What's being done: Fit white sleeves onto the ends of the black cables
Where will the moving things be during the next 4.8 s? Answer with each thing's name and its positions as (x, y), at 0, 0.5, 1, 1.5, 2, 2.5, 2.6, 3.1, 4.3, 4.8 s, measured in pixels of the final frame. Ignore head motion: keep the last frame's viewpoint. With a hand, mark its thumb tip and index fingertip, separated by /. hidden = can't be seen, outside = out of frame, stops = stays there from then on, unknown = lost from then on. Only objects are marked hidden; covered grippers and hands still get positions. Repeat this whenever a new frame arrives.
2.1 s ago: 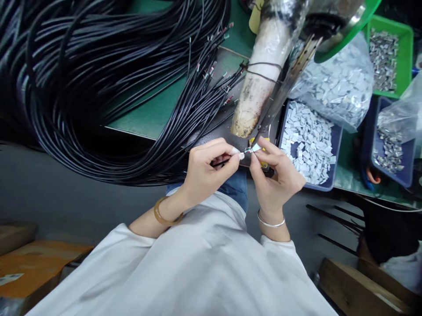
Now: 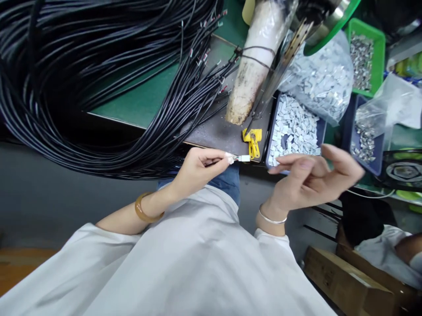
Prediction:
black cable with white sleeve: (226, 159) (224, 143) (225, 142) (224, 147) (225, 166) hidden hidden hidden hidden hidden
black cable: hidden hidden hidden hidden hidden (159, 63) (142, 61) (229, 156) (230, 149) (230, 154)
small white sleeve: hidden hidden hidden hidden hidden hidden hidden (295, 143) (293, 141) (248, 146)
left hand: (234, 161)/(233, 165) (233, 142)/(239, 143) (234, 142)/(242, 141) (233, 147)/(236, 152) (232, 163)/(233, 168) (176, 79)/(167, 86) (178, 87)/(165, 89) (241, 161)/(242, 157) (246, 153)/(237, 150) (252, 159)/(244, 159)
right hand: (301, 160)/(317, 151) (249, 150)/(252, 151) (249, 151)/(253, 152) (249, 155)/(252, 157) (287, 153)/(290, 156) (331, 158)/(315, 159) (310, 149)/(306, 153) (292, 142)/(290, 146) (293, 140)/(296, 149) (250, 153)/(249, 154)

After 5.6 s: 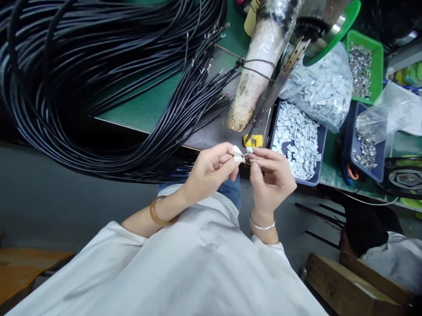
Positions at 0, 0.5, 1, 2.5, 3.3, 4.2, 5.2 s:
black cable: (231, 158) (230, 162) (231, 173) (225, 152) (226, 145) (227, 147) (226, 154)
small white sleeve: (249, 150) (243, 152) (263, 152) (248, 150) (252, 141) (250, 144) (246, 153)
left hand: (248, 160)/(241, 165) (253, 168)/(241, 170) (251, 178)/(247, 174) (248, 152)/(240, 157) (244, 144)/(243, 149) (240, 148)/(238, 152) (244, 157)/(237, 157)
right hand: (253, 162)/(252, 159) (247, 163)/(246, 157) (268, 163)/(263, 165) (252, 161)/(256, 160) (249, 153)/(250, 152) (247, 153)/(248, 153) (250, 156)/(253, 155)

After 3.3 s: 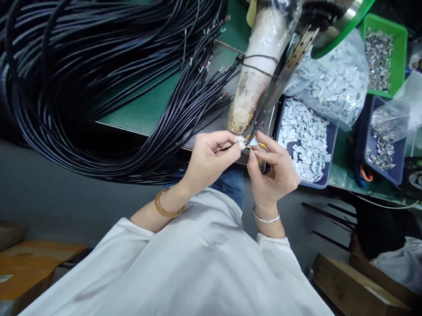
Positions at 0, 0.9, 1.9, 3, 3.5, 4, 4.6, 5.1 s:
black cable: (226, 148) (227, 150) (226, 157) (225, 151) (225, 151) hidden hidden hidden
small white sleeve: (253, 143) (251, 146) (247, 156) (251, 147) (250, 150) hidden hidden hidden
black cable: hidden hidden hidden hidden hidden hidden (183, 122) (232, 165)
small white sleeve: hidden hidden hidden hidden hidden hidden (304, 154) (278, 160)
left hand: (244, 147)/(244, 152) (241, 151)/(239, 155) (245, 160)/(238, 160) (243, 150)/(245, 155) (245, 150)/(244, 156) unknown
right hand: (250, 156)/(251, 155) (248, 155)/(249, 156) (252, 159)/(255, 159) (248, 152)/(248, 152) (247, 156)/(249, 158) (323, 165)/(340, 161) (302, 150)/(303, 155) (277, 166)/(281, 171)

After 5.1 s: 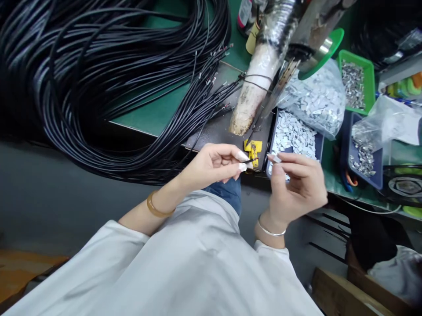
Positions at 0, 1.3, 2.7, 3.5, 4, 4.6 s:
black cable: (234, 162) (225, 159) (227, 149) (227, 154) stops
small white sleeve: (273, 158) (260, 154) (251, 146) (248, 150) stops
left hand: (252, 170)/(244, 165) (246, 160)/(242, 161) (242, 149)/(243, 154) (242, 153)/(241, 160) stops
right hand: (272, 163)/(276, 167) (264, 165)/(261, 162) (249, 160)/(250, 163) (249, 158)/(249, 157) stops

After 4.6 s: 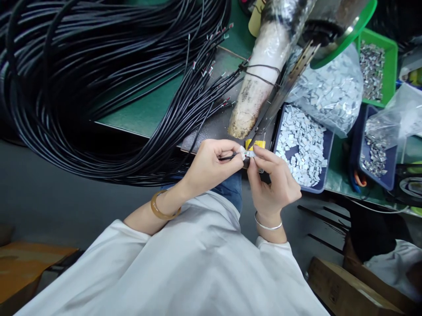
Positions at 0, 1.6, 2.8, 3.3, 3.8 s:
black cable: (226, 157) (227, 173) hidden hidden hidden
small white sleeve: (250, 154) (256, 187) hidden hidden hidden
small white sleeve: hidden hidden (299, 159) (255, 154) (248, 159)
left hand: (242, 156)/(241, 165) (238, 171)/(241, 166) (248, 170)/(246, 167) (249, 169)/(246, 167) (258, 177)/(241, 180)
right hand: (251, 162)/(250, 162) (334, 184)/(379, 177) (298, 155)/(300, 164) (259, 162)/(258, 160) (250, 166)/(249, 166)

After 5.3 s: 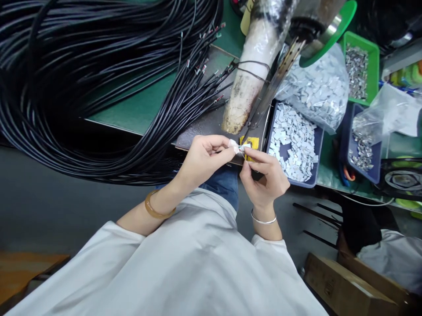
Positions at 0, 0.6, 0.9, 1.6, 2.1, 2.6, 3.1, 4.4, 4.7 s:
black cable: (222, 149) (219, 147) (220, 149) (221, 150) (222, 151) (221, 152) (218, 179) hidden hidden
small white sleeve: (246, 147) (247, 142) (246, 145) (246, 145) (245, 148) (244, 150) (240, 181) hidden hidden
black cable: hidden hidden hidden hidden hidden hidden hidden (120, 87) (251, 182)
left hand: (242, 150)/(237, 155) (239, 146)/(236, 154) (240, 149)/(235, 155) (239, 149)/(236, 156) (239, 151)/(237, 158) (238, 152)/(235, 160) (234, 180)/(237, 181) (146, 133)/(150, 95) (260, 187)/(259, 185)
right hand: (243, 163)/(244, 167) (246, 157)/(247, 159) (246, 156)/(247, 158) (244, 153)/(246, 155) (245, 156)/(247, 159) (240, 157)/(242, 160) (328, 180)/(363, 171) (291, 148)/(291, 153) (299, 148)/(304, 156)

